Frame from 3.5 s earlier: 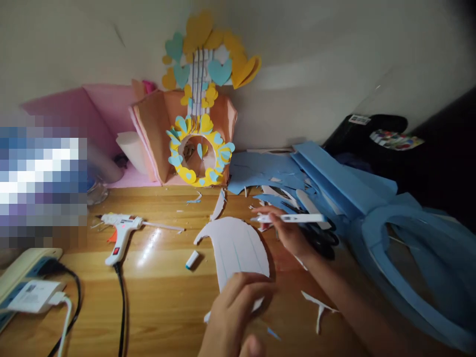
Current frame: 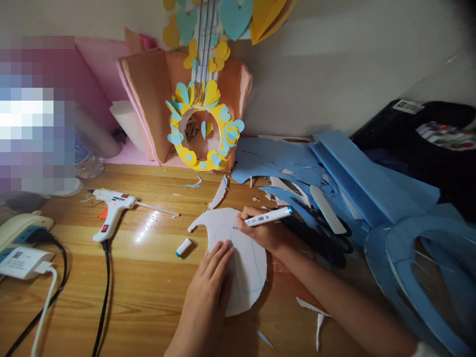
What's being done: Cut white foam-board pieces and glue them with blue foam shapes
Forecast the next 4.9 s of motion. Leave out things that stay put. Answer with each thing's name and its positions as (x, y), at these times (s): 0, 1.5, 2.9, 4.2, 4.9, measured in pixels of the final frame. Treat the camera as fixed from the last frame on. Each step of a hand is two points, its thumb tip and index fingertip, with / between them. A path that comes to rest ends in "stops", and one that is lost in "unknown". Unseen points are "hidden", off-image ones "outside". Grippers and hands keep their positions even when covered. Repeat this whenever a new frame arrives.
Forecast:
white marker pen: (266, 217) (252, 209) (254, 210) (248, 218) (261, 211)
left hand: (225, 273)/(236, 250) (228, 275)/(240, 259) stops
right hand: (237, 217)/(251, 227) (221, 215)/(234, 222) (230, 218)/(240, 224) (218, 223)/(231, 231) (227, 208)/(237, 220)

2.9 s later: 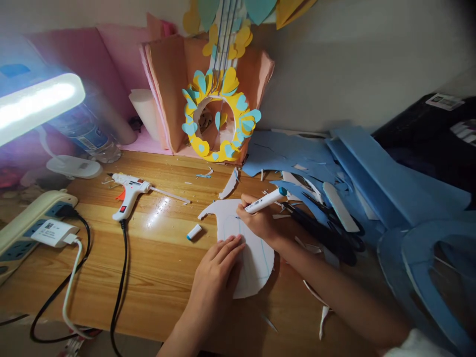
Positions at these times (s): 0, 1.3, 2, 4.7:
white marker pen: (264, 201) (259, 208) (272, 202) (368, 330)
white and teal marker cap: (194, 232) (194, 232) (194, 232) (304, 297)
left hand: (237, 261)/(249, 246) (238, 261)/(248, 246) (237, 261)/(248, 247) (276, 297)/(268, 270)
right hand: (239, 207)/(250, 213) (228, 211)/(241, 219) (238, 197)/(247, 210) (366, 319)/(335, 316)

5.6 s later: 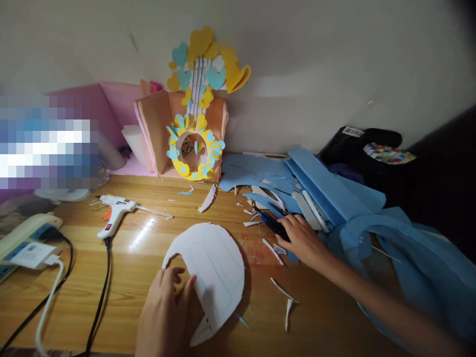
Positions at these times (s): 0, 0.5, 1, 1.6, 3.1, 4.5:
white crescent foam-board piece: (208, 276) (213, 276) (211, 274) (213, 269) (210, 260) (175, 262)
blue and black utility knife: (274, 225) (239, 245) (230, 244) (234, 251) (303, 267) (287, 242)
left hand: (192, 276)/(185, 273) (217, 267)/(216, 242) (219, 267)/(216, 242) (219, 266)/(216, 241) (234, 301)/(224, 256) (161, 324)/(169, 297)
right hand: (278, 232)/(277, 226) (246, 253)/(236, 235) (249, 255)/(234, 236) (266, 268)/(240, 249) (309, 278)/(305, 256) (243, 222)/(236, 225)

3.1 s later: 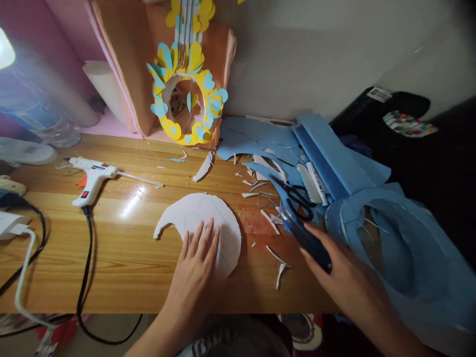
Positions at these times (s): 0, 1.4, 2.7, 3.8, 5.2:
white crescent foam-board piece: (205, 230) (163, 236) (190, 231) (196, 248) (195, 246)
blue and black utility knife: (305, 239) (294, 215) (294, 215) (285, 214) (244, 236)
left hand: (229, 267)/(220, 227) (151, 296)/(156, 277) (199, 283)/(211, 273) (227, 257)/(223, 229) (221, 254)/(220, 225)
right hand: (306, 247)/(304, 227) (241, 193)/(233, 196) (237, 230)/(237, 230) (285, 223)/(288, 211) (270, 254)/(244, 229)

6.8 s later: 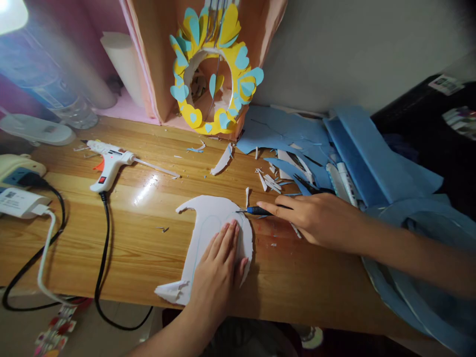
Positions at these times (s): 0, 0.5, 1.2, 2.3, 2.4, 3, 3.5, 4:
white crescent foam-board piece: (214, 241) (213, 240) (212, 228) (217, 230) (220, 230) (220, 230) (224, 238) (220, 243)
blue and black utility knife: (264, 211) (306, 201) (291, 249) (276, 263) (278, 266) (286, 275) (265, 246) (223, 237)
left hand: (241, 256)/(241, 226) (242, 271)/(242, 229) (206, 273)/(242, 254) (218, 274)/(242, 260) (219, 274)/(244, 261) (214, 273)/(246, 258) (221, 288)/(246, 272) (224, 297)/(217, 256)
right hand: (297, 213)/(258, 204) (311, 207)/(294, 184) (304, 253)/(279, 231) (311, 294)/(269, 253) (317, 301)/(272, 256) (330, 318)/(282, 264) (285, 256)/(258, 232) (249, 246)/(215, 234)

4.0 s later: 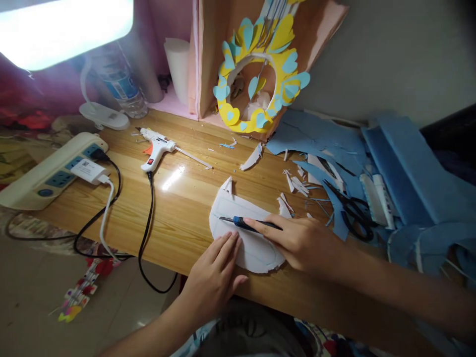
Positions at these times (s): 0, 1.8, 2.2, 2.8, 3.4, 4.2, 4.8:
white crescent foam-board piece: (245, 230) (251, 230) (251, 230) (256, 256) (252, 257) (250, 253) (250, 252)
blue and black utility knife: (251, 224) (290, 244) (306, 254) (334, 226) (228, 215) (228, 214) (231, 212)
left hand: (247, 278)/(242, 242) (234, 264)/(244, 241) (232, 263)/(243, 242) (224, 277)/(230, 267) (238, 277)/(249, 248) (238, 269)/(249, 246) (239, 268)/(250, 245)
right hand: (276, 236)/(245, 219) (338, 274)/(281, 239) (355, 281)/(297, 250) (341, 236)/(316, 208) (257, 200)/(229, 208) stops

